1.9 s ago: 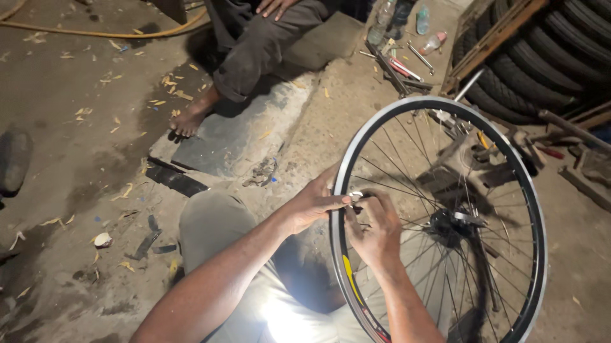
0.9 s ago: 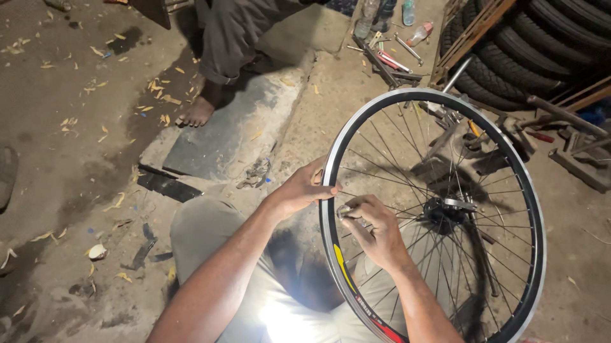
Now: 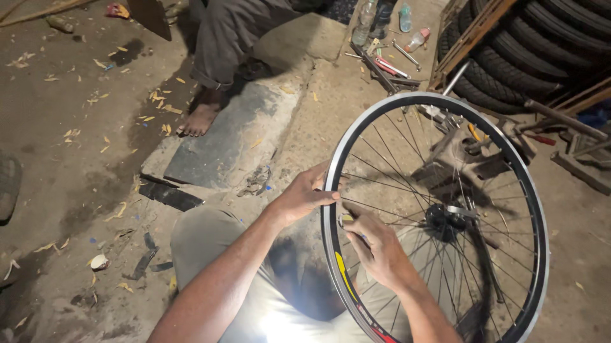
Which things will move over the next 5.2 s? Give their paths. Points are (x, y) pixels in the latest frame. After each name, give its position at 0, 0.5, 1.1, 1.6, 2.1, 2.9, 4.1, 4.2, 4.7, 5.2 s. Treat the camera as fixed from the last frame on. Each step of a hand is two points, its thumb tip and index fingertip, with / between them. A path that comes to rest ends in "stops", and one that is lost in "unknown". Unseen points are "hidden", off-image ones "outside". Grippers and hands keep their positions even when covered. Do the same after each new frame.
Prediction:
small round metal spoke wrench: (345, 220) (345, 220) (355, 214) (354, 198) (354, 203) (349, 226) (351, 220) (351, 219) (349, 216) (345, 212)
left hand: (339, 197)/(340, 161) (340, 201)/(340, 166) (353, 216)/(341, 168) (350, 202)/(344, 159) (352, 204)/(342, 156) (345, 207)/(344, 161) (340, 213)/(340, 169) (342, 211)/(342, 170) (341, 204)/(335, 161) (341, 205)/(336, 159)
right hand: (344, 231)/(347, 223) (347, 229)/(343, 204) (352, 210)/(362, 212) (347, 212)/(348, 204) (350, 217)/(355, 211) (356, 232)/(351, 218) (348, 231)/(350, 219) (349, 223)/(351, 216) (354, 223)/(351, 215) (346, 214)/(344, 209)

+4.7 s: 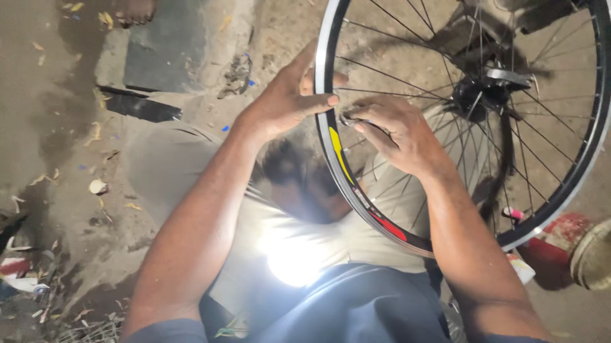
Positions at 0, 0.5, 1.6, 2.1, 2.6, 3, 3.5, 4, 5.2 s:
black and silver spoked bicycle wheel: (471, 99) (466, 101) (472, 110) (475, 110) (467, 101) (467, 107) (453, 114) (460, 116) (466, 120)
small round metal spoke wrench: (348, 119) (342, 116) (340, 126) (343, 125) (339, 78) (339, 79) (341, 82) (332, 110) (339, 112)
left hand: (336, 104)/(325, 37) (336, 107)/(325, 36) (332, 111)/(326, 43) (333, 109)/(324, 42) (341, 82)/(323, 41) (334, 84)/(331, 39) (322, 84)/(323, 42) (327, 86)/(321, 41) (329, 91)/(323, 47)
right hand: (355, 127)/(351, 117) (344, 118)/(341, 111) (343, 139)/(349, 129) (337, 145)/(333, 113) (337, 98)/(335, 87) (331, 97)/(333, 86) (338, 101)/(348, 95) (332, 119)/(327, 101) (343, 118)/(345, 97)

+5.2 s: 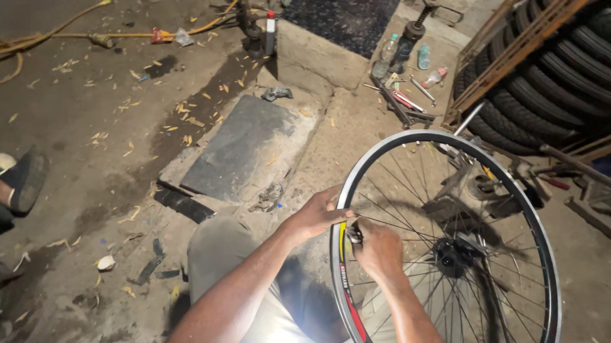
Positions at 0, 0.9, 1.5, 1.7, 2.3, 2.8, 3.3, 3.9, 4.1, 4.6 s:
small round metal spoke wrench: (354, 233) (355, 230) (362, 216) (362, 241) (352, 242) (356, 244) (351, 245) (354, 248) (358, 249) (359, 241)
right hand: (356, 238)/(360, 223) (351, 243)/(358, 237) (359, 227)/(371, 224) (357, 248)/(358, 238) (356, 248)/(352, 240) (361, 241)/(353, 238) (351, 247)/(349, 236) (350, 262)/(361, 259) (356, 255)/(361, 238) (355, 242)/(361, 234)

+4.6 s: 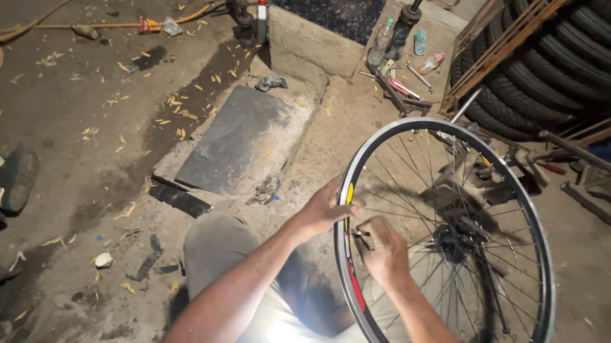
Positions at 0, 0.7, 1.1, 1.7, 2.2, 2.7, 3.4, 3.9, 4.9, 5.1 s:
small round metal spoke wrench: (360, 232) (362, 208) (386, 224) (355, 229) (356, 235) (358, 237) (354, 237) (360, 221) (351, 240) (348, 243)
left hand: (354, 213)/(354, 173) (351, 202)/(354, 176) (349, 200)/(349, 173) (350, 203)/(350, 175) (350, 202)/(349, 174) (351, 204)/(350, 176) (350, 205)/(352, 177) (359, 212)/(349, 177) stops
right hand: (355, 234)/(361, 226) (359, 221)/(358, 210) (381, 233)/(385, 222) (357, 228)/(352, 222) (358, 241)/(362, 228) (354, 236)/(362, 224) (352, 246)/(352, 231) (352, 235)/(361, 230) (355, 246)/(351, 238) (347, 237)/(345, 234)

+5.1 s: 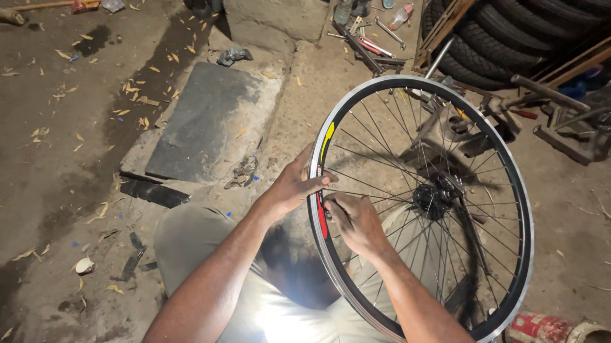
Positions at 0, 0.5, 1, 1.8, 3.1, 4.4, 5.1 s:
black and silver spoked bicycle wheel: (427, 202) (431, 203) (431, 204) (426, 197) (427, 202) (421, 190) (425, 188)
small round metal spoke wrench: (328, 212) (333, 214) (335, 214) (337, 212) (335, 185) (328, 188) (336, 198)
right hand: (327, 206)/(325, 204) (330, 223)/(330, 206) (337, 226)/(339, 214) (333, 222)/(330, 199) (330, 201)/(334, 190) (328, 194)/(335, 194) (338, 213)/(347, 197)

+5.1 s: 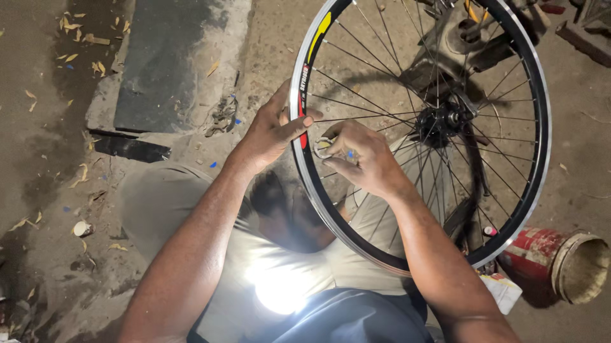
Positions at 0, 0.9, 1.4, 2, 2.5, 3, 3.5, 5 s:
black and silver spoked bicycle wheel: (429, 125) (426, 122) (427, 124) (422, 125) (434, 121) (436, 134) (427, 136) (414, 126)
small round metal spoke wrench: (324, 147) (311, 145) (316, 146) (335, 170) (338, 162) (341, 165) (325, 162) (318, 147)
left hand: (313, 122)/(303, 76) (309, 118)/(293, 74) (308, 121)/(297, 77) (309, 113)/(297, 67) (318, 109)/(317, 88) (324, 113)/(314, 67) (313, 112)/(303, 63) (312, 111)/(299, 63)
right hand: (328, 163)/(336, 145) (319, 150)/(320, 138) (318, 165)/(324, 158) (335, 177)/(329, 167) (336, 168)/(331, 138) (342, 172)/(338, 154) (326, 160)/(322, 149) (315, 153)/(328, 133)

